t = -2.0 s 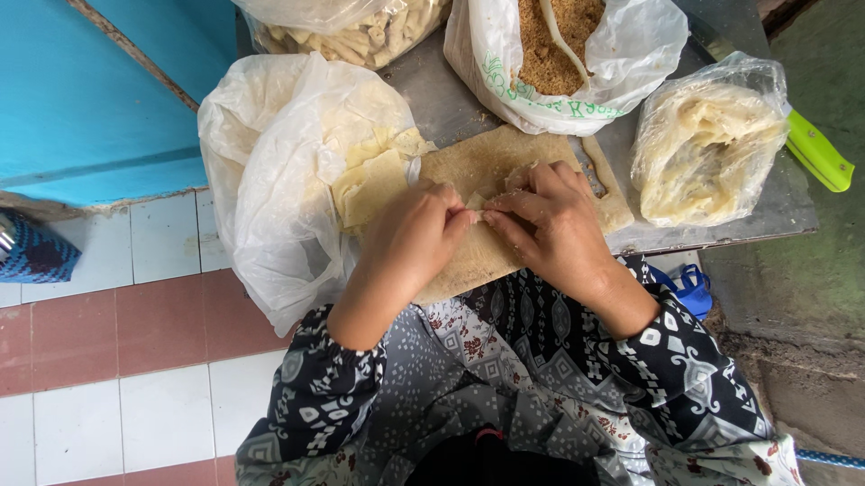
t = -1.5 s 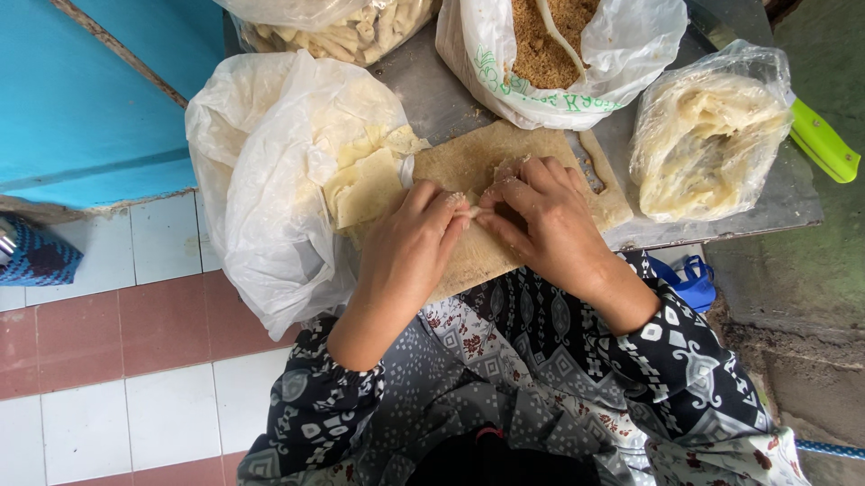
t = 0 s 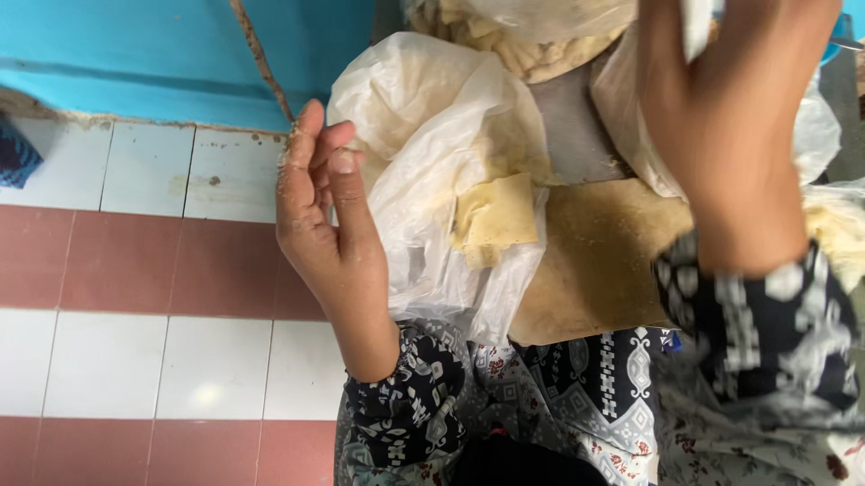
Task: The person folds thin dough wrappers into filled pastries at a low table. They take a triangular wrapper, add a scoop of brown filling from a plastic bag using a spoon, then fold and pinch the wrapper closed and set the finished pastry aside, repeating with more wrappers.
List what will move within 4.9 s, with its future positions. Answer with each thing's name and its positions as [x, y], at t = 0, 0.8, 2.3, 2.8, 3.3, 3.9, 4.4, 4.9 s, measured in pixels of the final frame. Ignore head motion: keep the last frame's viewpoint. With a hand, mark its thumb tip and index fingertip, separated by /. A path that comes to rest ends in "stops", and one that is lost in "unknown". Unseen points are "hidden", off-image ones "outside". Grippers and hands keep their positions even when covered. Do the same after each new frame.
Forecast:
triangular dough wrapper: hidden [539, 189] [589, 209] [607, 219] [597, 258] [623, 305] [617, 261] [578, 250]
pale yellow dough wrapper: [499, 211] [526, 186] [581, 206] [492, 204] [472, 217] stops
left hand: [342, 151]/[314, 114] [515, 184]/[527, 191] [550, 228]/[545, 204] [434, 196]/[438, 184] [522, 258]/[548, 252] [608, 350]/[590, 251] [561, 259]/[557, 238] [532, 229]/[521, 197]
right hand: [639, 29]/[649, 14] [570, 228]/[558, 205] [553, 222]/[547, 209] [623, 214]/[607, 207] [567, 316]/[564, 287] [608, 298]/[601, 276] [619, 264]/[618, 240] [753, 247]/[751, 221]

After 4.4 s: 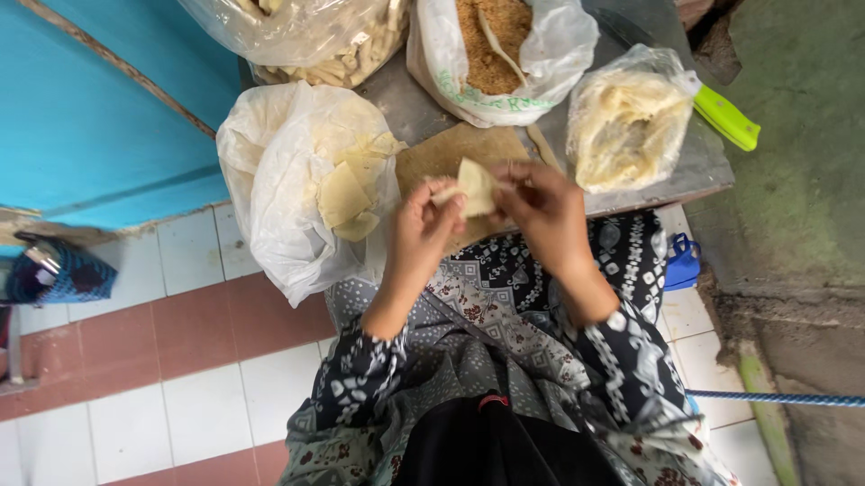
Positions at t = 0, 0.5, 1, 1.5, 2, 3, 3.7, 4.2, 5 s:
triangular dough wrapper: [472, 188] [463, 192] [474, 197] [469, 212] stops
white plastic spoon: [496, 46] [496, 46] [496, 46] [496, 46] [496, 46] [496, 46] [496, 46] [504, 41] [514, 35]
left hand: [460, 203]/[459, 188] [442, 189]/[422, 167] [452, 158]/[449, 162] [446, 207]/[438, 204] [451, 206]/[443, 202] [442, 218]/[436, 211] [449, 217]/[442, 209] [452, 220]/[445, 210] [454, 222]/[445, 225]
right hand: [503, 190]/[496, 172] [628, 133]/[617, 112] [627, 121]/[609, 113] [521, 194]/[492, 181] [525, 194]/[488, 165] [579, 222]/[593, 166] [543, 67]/[545, 30] [510, 27]/outside [552, 22]/outside

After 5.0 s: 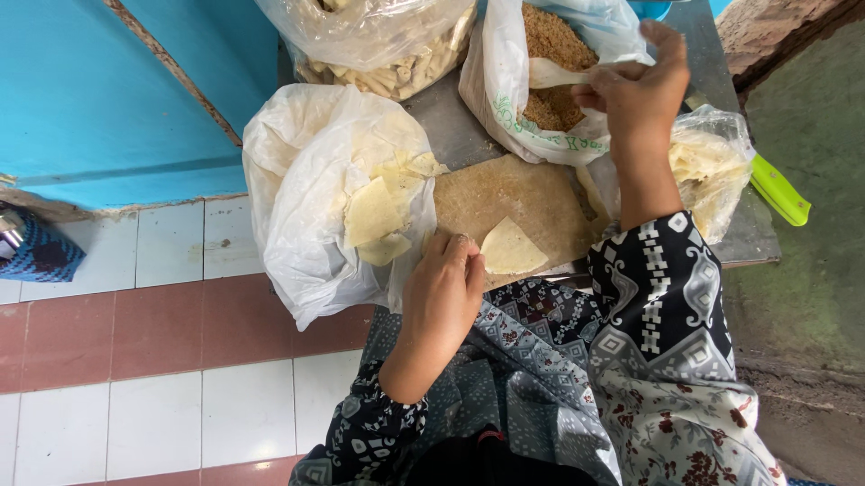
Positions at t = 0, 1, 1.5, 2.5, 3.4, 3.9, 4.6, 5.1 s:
white plastic spoon: [565, 76] [529, 255] [555, 154] [553, 99] stops
left hand: [479, 256]/[470, 258] [484, 256]/[479, 247] [485, 255]/[492, 244] [495, 262]/[491, 239] [487, 270]/[490, 257] [490, 249]/[487, 239] [494, 241]/[492, 235] [497, 247]/[489, 231]
right hand: [602, 69]/[646, 25] [569, 285]/[589, 255] [598, 179]/[634, 151] [517, 252]/[556, 173] [520, 262]/[567, 198] [513, 256]/[536, 198] [516, 248]/[542, 182] [503, 258]/[520, 194]

